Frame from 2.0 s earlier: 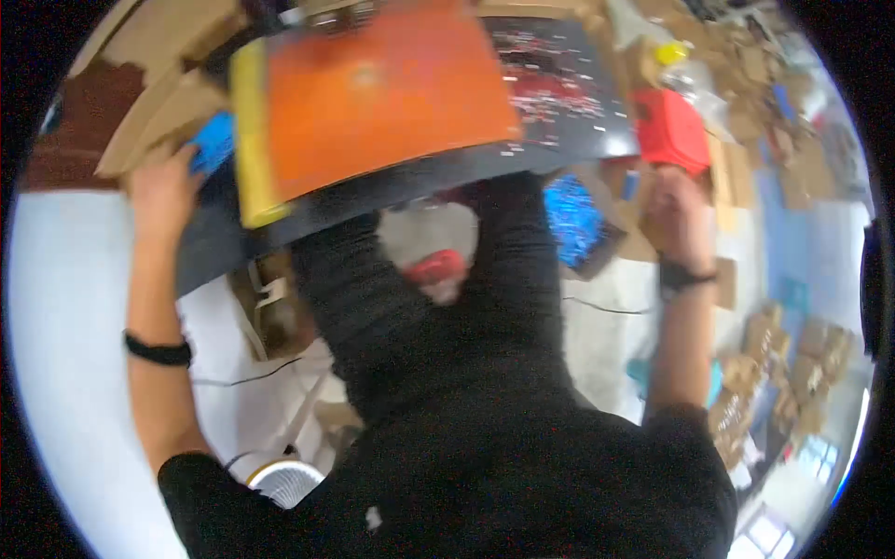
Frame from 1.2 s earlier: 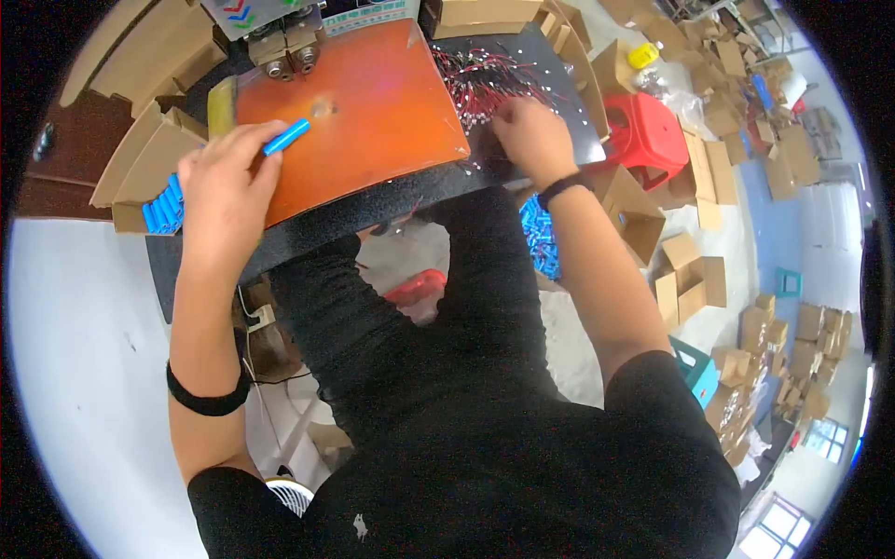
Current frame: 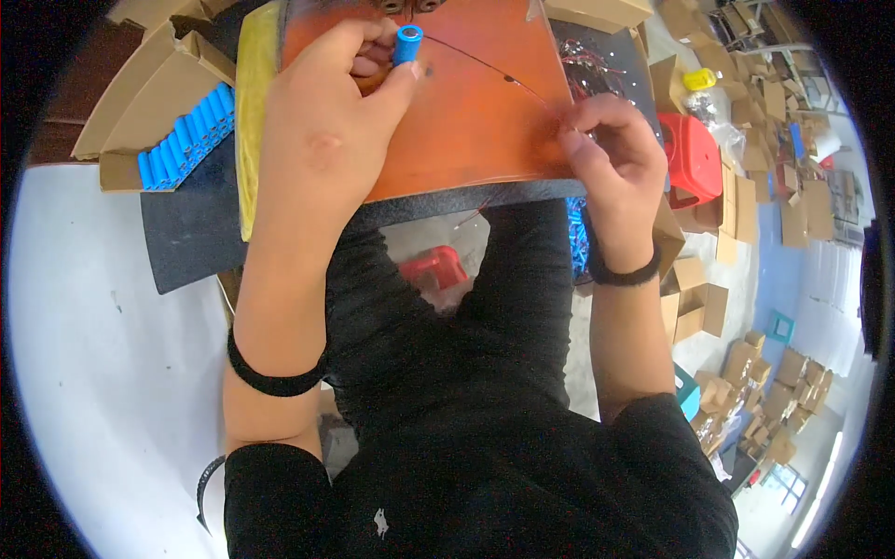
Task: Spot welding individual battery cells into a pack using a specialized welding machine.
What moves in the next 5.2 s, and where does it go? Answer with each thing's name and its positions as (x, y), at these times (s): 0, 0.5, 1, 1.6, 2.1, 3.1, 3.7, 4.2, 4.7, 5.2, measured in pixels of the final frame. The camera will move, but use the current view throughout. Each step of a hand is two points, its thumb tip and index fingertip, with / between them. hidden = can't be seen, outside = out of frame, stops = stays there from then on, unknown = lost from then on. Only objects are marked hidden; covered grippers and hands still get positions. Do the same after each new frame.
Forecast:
blue cylindrical battery cell: (407, 45) (405, 43) (404, 45) (411, 49) (408, 42) (439, 65) (632, 209) hidden hidden hidden
red and black wire lead with white connector: (520, 84) (518, 78) (533, 62) (495, 55) (490, 51) (516, 57) hidden hidden hidden hidden
blue cylindrical battery cell: hidden hidden hidden hidden hidden hidden hidden (148, 140) (357, 104) (398, 55)
red and black wire lead with white connector: hidden hidden hidden hidden hidden hidden hidden (565, 164) (568, 135) (572, 84)
left hand: (413, 70)/(390, 38) (413, 64)/(390, 40) (405, 63)/(384, 47) (418, 74)/(402, 50) (415, 66)/(399, 50) (434, 92)/(416, 58) (171, 159)/(168, 128) (139, 161)/(130, 133) (349, 125)/(342, 92) (401, 79)/(387, 52)
right hand: (569, 139)/(574, 127) (570, 134)/(575, 125) (573, 120)/(572, 107) (524, 79)/(535, 75) (521, 62)/(509, 71) (553, 68)/(532, 71) (661, 216)/(655, 221) (601, 167)/(607, 162) (659, 131)/(659, 126) (624, 123)/(617, 118)

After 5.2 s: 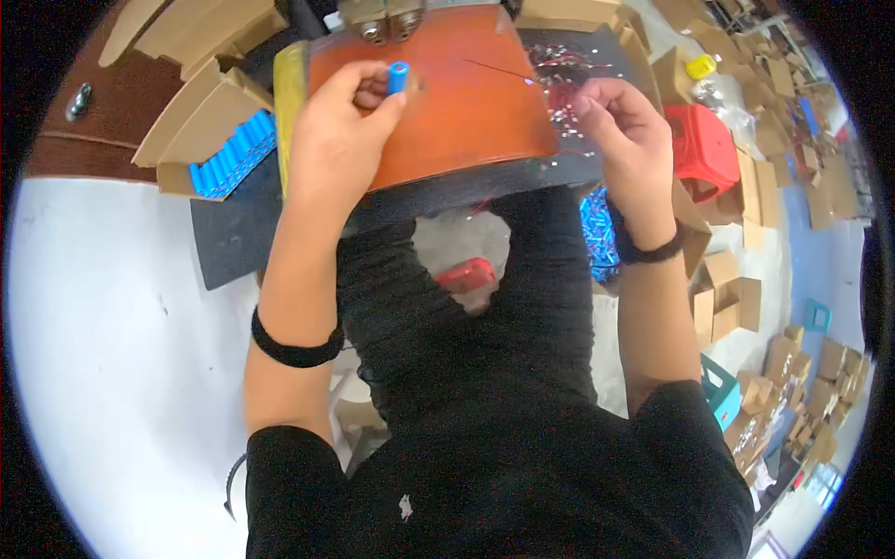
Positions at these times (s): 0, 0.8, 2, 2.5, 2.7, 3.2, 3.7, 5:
blue cylindrical battery cell: (397, 78) (401, 69) (396, 71) (401, 66) (400, 64) (399, 66) (400, 68) (660, 205)
red and black wire lead with white connector: (534, 80) (490, 80) (487, 80) (488, 83) (487, 84) (487, 85) (487, 85) (691, 190)
left hand: (402, 96)/(389, 78) (407, 87)/(387, 69) (406, 83)/(398, 79) (407, 86)/(388, 69) (406, 86)/(387, 67) (410, 77)/(403, 72) (401, 90)/(379, 79) (237, 140)/(225, 119)
right hand: (584, 103)/(579, 100) (530, 103)/(539, 97) (522, 101)/(529, 93) (525, 107)/(532, 99) (524, 109)/(532, 101) (526, 107)/(533, 102) (518, 106)/(525, 99) (698, 209)/(695, 208)

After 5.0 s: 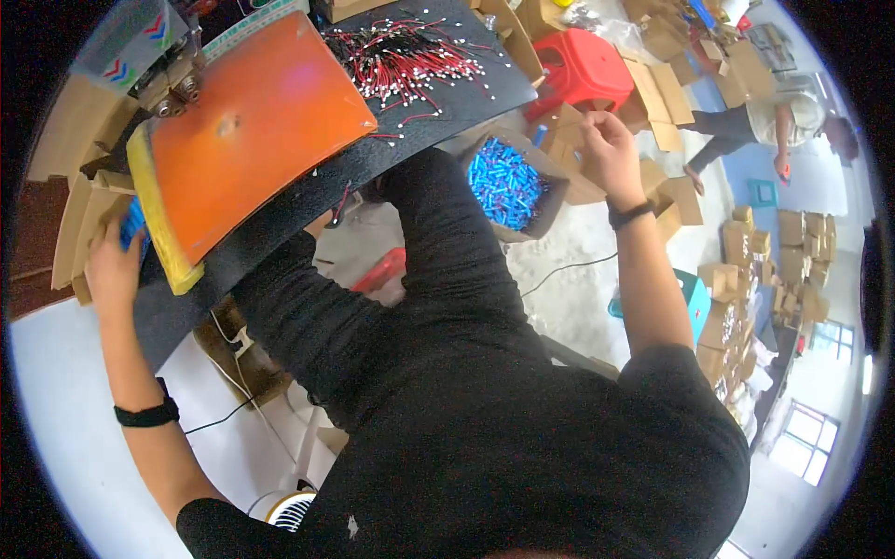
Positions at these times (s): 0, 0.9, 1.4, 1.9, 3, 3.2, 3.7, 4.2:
blue cylindrical battery cell: (540, 136) (306, 245) (217, 138) (217, 123) (218, 116) (219, 119) (272, 120) hidden
red and black wire lead with white connector: (569, 109) (447, 160) (257, 105) (238, 97) (238, 91) (238, 94) hidden hidden
left hand: (128, 232)/(113, 217) (312, 270)/(291, 209) (228, 145)/(213, 129) (231, 137)/(222, 120) (225, 131)/(214, 120) (224, 134)/(215, 123) (234, 158)/(213, 144) (136, 237)/(127, 222)
right hand: (583, 124)/(580, 125) (468, 158)/(467, 150) (270, 86)/(269, 94) (244, 76)/(241, 79) (245, 76)/(249, 84) (247, 79)/(251, 88) (315, 75)/(316, 84) (537, 135)/(540, 121)

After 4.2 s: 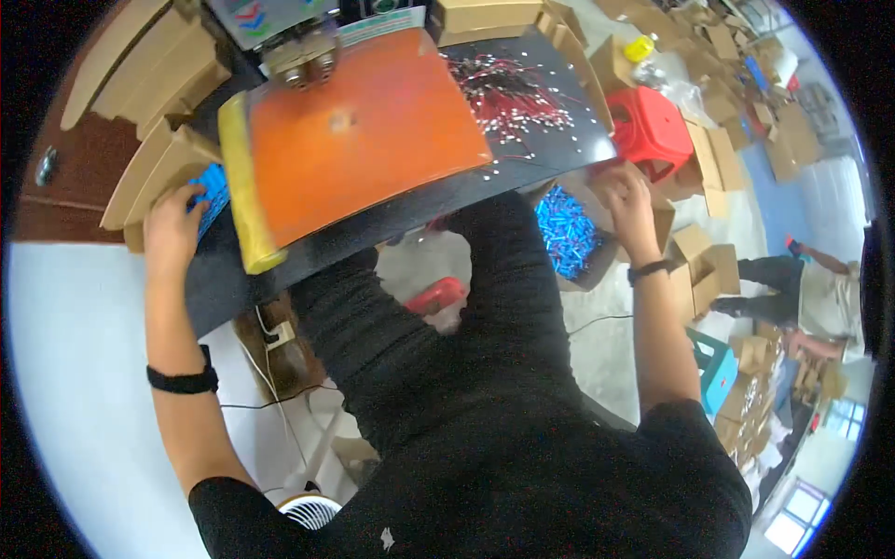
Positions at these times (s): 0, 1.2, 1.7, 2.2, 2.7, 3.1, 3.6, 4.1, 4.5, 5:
blue cylindrical battery cell: hidden (305, 138) (328, 149) (335, 119) (335, 114) (330, 106) (339, 139) (321, 111) (331, 102) (335, 97)
red and black wire lead with white connector: hidden hidden hidden (427, 123) (414, 112) (416, 115) (392, 70) (368, 81) stops
left hand: (203, 199)/(196, 183) (305, 154)/(297, 119) (333, 165)/(324, 145) (338, 137)/(323, 118) (342, 130)/(319, 110) (336, 125)/(316, 109) (339, 153)/(325, 119) (331, 122)/(322, 112) (342, 115)/(329, 108) (346, 111)/(331, 111)
right hand: (609, 189)/(613, 176) (548, 109)/(554, 110) (551, 127)/(551, 120) (489, 146)/(488, 132) (477, 131)/(477, 121) (471, 132)/(467, 119) (432, 94)/(418, 90) (384, 82)/(385, 83) (397, 85)/(396, 76) (392, 85)/(394, 80)

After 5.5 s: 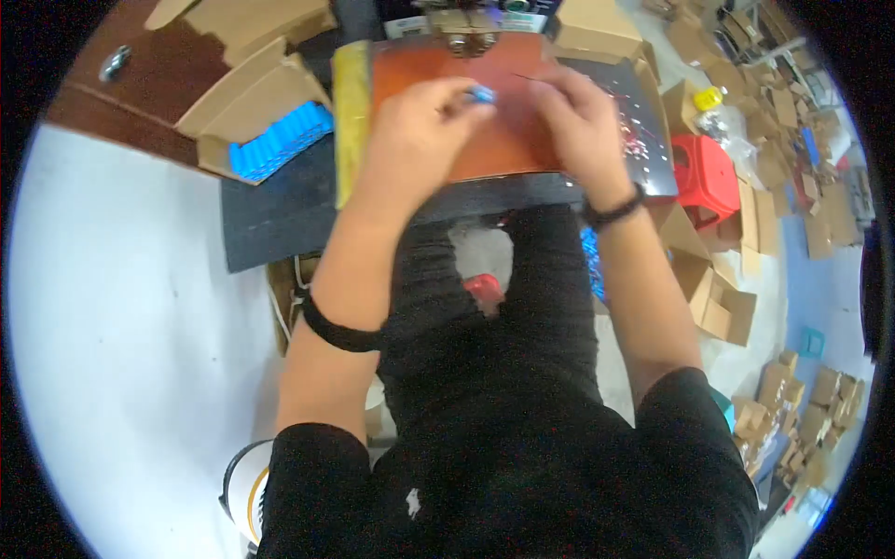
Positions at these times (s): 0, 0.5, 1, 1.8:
blue cylindrical battery cell: hidden hidden (268, 141) (458, 102)
left hand: (484, 113)/(471, 93) (276, 154)/(277, 130) (273, 139)/(268, 132) (461, 115)/(451, 91)
right hand: (537, 90)/(533, 84) (663, 248)/(665, 239) (604, 133)/(606, 129) (580, 146)/(582, 135)

